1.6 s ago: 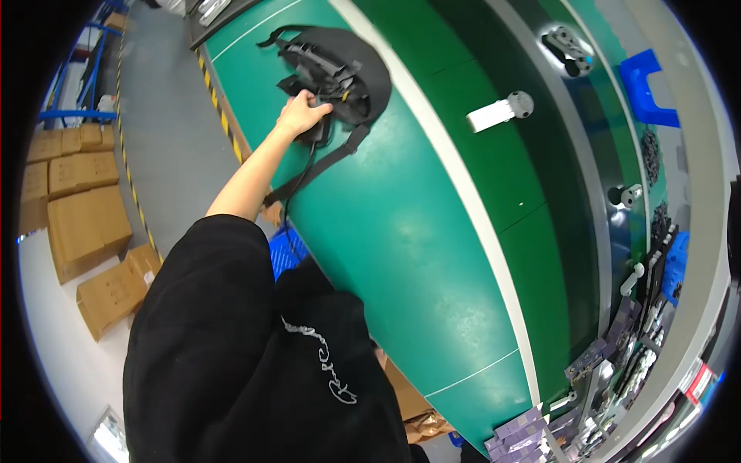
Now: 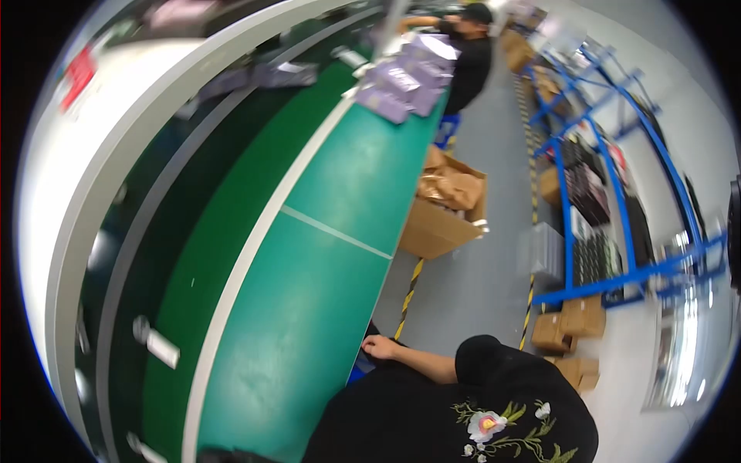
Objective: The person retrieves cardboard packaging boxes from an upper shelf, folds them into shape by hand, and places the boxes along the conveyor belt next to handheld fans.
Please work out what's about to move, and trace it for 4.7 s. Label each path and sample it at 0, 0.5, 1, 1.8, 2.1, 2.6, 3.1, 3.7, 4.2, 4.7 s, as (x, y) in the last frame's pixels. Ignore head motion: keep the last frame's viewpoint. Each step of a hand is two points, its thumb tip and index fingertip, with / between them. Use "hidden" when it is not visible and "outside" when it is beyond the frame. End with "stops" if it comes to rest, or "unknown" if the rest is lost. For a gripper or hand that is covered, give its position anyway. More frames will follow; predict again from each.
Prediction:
black waist bag: (232, 456) (237, 422) (267, 375) (276, 426) (290, 378) stops
small black camera with cable: hidden hidden (320, 409) (341, 416) (347, 418) stops
purple fan box: hidden (264, 45) (264, 45) (264, 45) (264, 45) (264, 45) (264, 45) (295, 61) (315, 63) (333, 68)
purple fan box: hidden hidden hidden hidden hidden (240, 54) (240, 54) (240, 54) (274, 61) (297, 52)
left hand: (216, 462)/outside (251, 430)/(243, 445) (299, 373)/(284, 397) (278, 448)/(266, 461) (317, 246)/(307, 244) (276, 82)/(271, 77) (238, 50)/(230, 52) (290, 41)/(283, 40) (287, 61)/(283, 64) (318, 57)/(310, 58)
right hand: (362, 351)/(360, 349) (426, 303)/(422, 306) (481, 212)/(476, 212) (390, 213)/(386, 201) (356, 123)/(352, 120) (320, 81)/(319, 79) (309, 83)/(310, 80) (317, 77)/(318, 74) (324, 74)/(323, 71) (342, 63)/(342, 60)

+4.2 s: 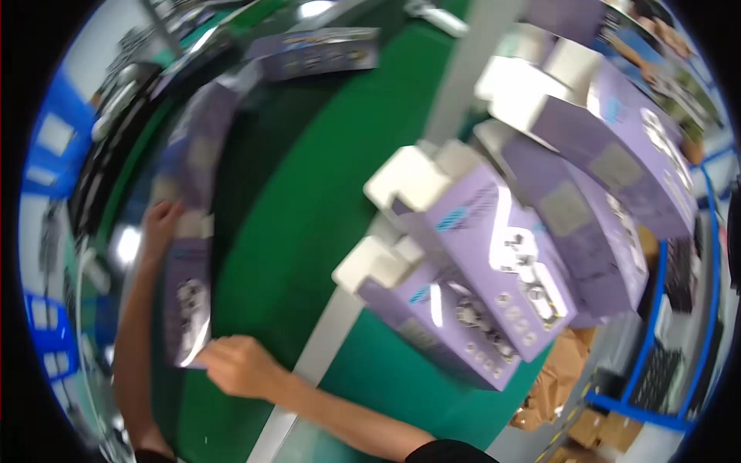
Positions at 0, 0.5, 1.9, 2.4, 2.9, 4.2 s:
purple fan box: (188, 295) (232, 341) (242, 383) outside outside (240, 440)
purple fan box: (197, 145) (213, 131) (195, 204) outside outside outside
left hand: (171, 207)/(173, 213) (218, 201)/(209, 195) (141, 284)/(153, 273) outside unknown
right hand: (215, 366)/(209, 362) (248, 334)/(238, 332) (236, 342)/(230, 307) outside outside outside

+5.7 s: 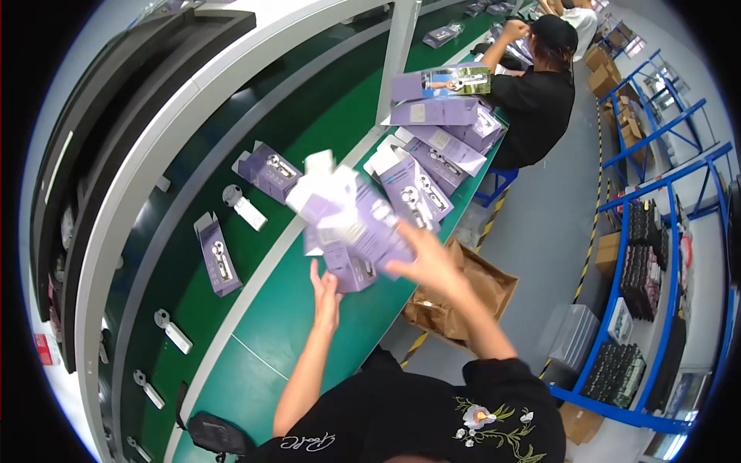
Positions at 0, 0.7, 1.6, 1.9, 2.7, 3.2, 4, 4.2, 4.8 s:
purple fan box: (370, 222) (338, 307) (188, 417) (196, 268) stops
purple fan box: (345, 260) (344, 252) (271, 379) (245, 399) (156, 358) stops
purple fan box: hidden (298, 323) (298, 323) (298, 323) (298, 323) (343, 257) (282, 363) (287, 357) (265, 374)
purple fan box: hidden (397, 229) (397, 229) (397, 229) (397, 229) (397, 229) (325, 269) (322, 267) (296, 335)
purple fan box: hidden (340, 151) (340, 151) (340, 151) (340, 151) (340, 151) (340, 151) (340, 151) (350, 163)
left hand: (338, 278)/(318, 267) (313, 330)/(300, 317) outside outside (291, 409)/(281, 397) (306, 395)/(303, 383) (288, 369)/(274, 361) (290, 353)/(265, 348) (309, 347)/(292, 330)
right hand: (393, 268)/(404, 226) (344, 312)/(351, 298) (186, 420)/(182, 401) (209, 402)/(208, 390) (360, 365)/(359, 360) (367, 235)/(393, 206) (333, 300)/(343, 283) (328, 289)/(337, 262) (314, 178)/(327, 155)

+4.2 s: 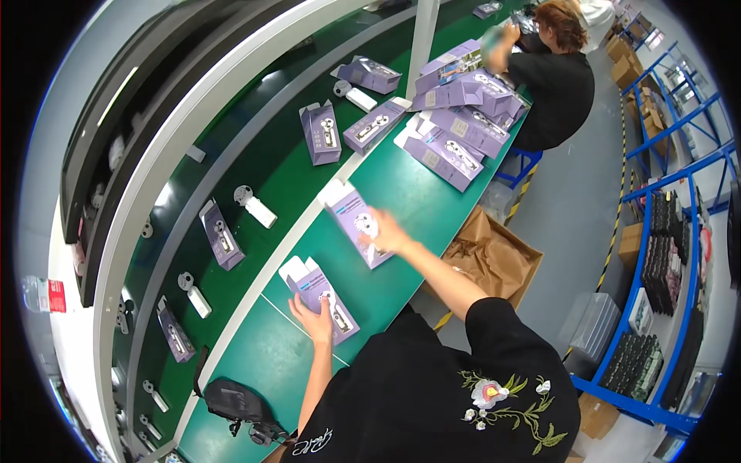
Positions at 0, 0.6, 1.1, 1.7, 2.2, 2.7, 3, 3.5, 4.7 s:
purple fan box: (321, 301) (297, 313) (301, 288) (332, 307) (314, 359) (299, 381) (302, 381) (309, 369) (315, 373)
purple fan box: (358, 223) (327, 295) (327, 295) (327, 295) (322, 325) (318, 329) (319, 334) (326, 329) (323, 325)
purple fan box: (375, 125) (381, 138) (380, 132) (353, 243) (329, 295) (333, 290) (330, 293) (348, 297) (338, 291)
left hand: (323, 301)/(298, 295) (344, 293)/(327, 276) (347, 276)/(331, 259) (358, 280)/(344, 265) (313, 347)/(286, 346) (307, 366)/(270, 361) (309, 368)/(273, 362) (314, 370)/(297, 359) (318, 373)/(305, 363)
right hand: (366, 235)/(375, 209) (354, 135)/(365, 116) (346, 131)/(356, 122) (383, 266)/(381, 260) (349, 328)/(344, 296) (331, 342)/(331, 308) (338, 351)/(337, 318) (354, 345)/(358, 318) (351, 331)/(360, 313)

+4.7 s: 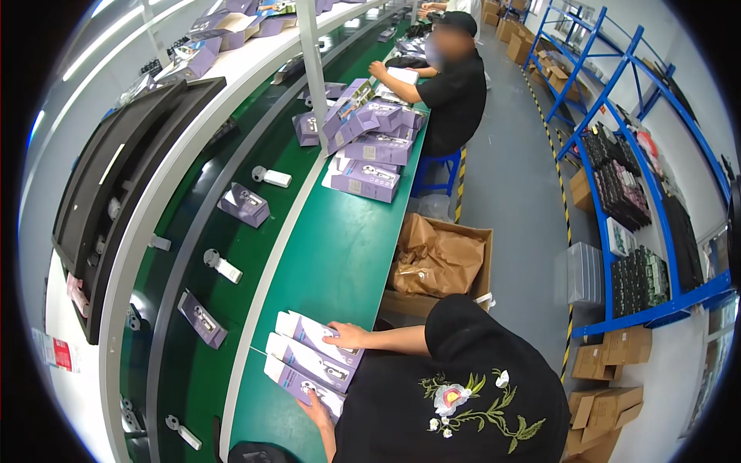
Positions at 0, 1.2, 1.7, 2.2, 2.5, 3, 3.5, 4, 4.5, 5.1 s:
purple fan box: (306, 390) (299, 394) (330, 420) (328, 421) (331, 416) (306, 419) (279, 411) outside (204, 436) (193, 437)
purple fan box: (310, 362) (309, 367) (344, 384) (344, 385) (346, 384) (319, 389) (284, 386) (213, 361) stops
purple fan box: (321, 339) (317, 343) (355, 362) (353, 356) (357, 357) (327, 357) (295, 362) (305, 255) (303, 319) (284, 410)
left hand: (310, 391)/(298, 390) (310, 400)/(293, 401) (336, 425)/(319, 427) (334, 425)/(318, 427) (339, 421)/(323, 422) (322, 423)/(305, 426) (280, 414)/(268, 418) outside (208, 442)/(194, 452) (295, 435)/(283, 431)
right hand: (325, 341)/(331, 328) (316, 349)/(324, 337) (350, 372)/(352, 358) (347, 365)/(347, 353) (353, 370)/(361, 364) (331, 370)/(334, 356) (290, 366)/(290, 356) (306, 270)/(310, 260) (310, 327)/(310, 324) (295, 402)/(296, 398)

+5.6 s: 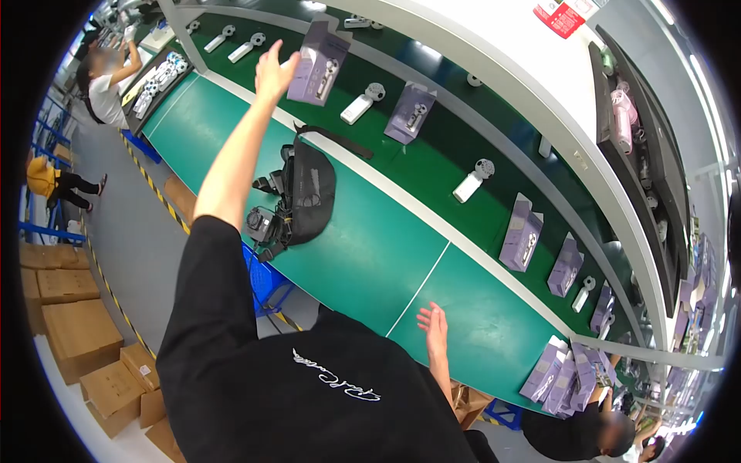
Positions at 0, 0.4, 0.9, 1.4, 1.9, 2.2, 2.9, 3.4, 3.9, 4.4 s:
black waist bag: (306, 192) (303, 193) (264, 206) (260, 213) (290, 197) (287, 201) (267, 194) (263, 190) (265, 192) (246, 174)
small black camera with cable: (261, 223) (261, 223) (261, 223) (261, 223) (261, 223) (261, 223) (261, 223) (227, 259) (242, 202) (225, 192)
purple fan box: (318, 64) (328, 78) stops
left hand: (305, 68)/(285, 51) (287, 168)/(276, 173) (233, 201)/(233, 210) (239, 202)/(234, 198) (274, 179)/(271, 176) (283, 192)/(282, 181) (217, 188)/(219, 180) (216, 246)/(231, 251) (240, 197)/(232, 200) (217, 194)/(206, 190)
right hand: (439, 310)/(433, 304) (424, 318)/(423, 311) (406, 316)/(408, 310) unknown

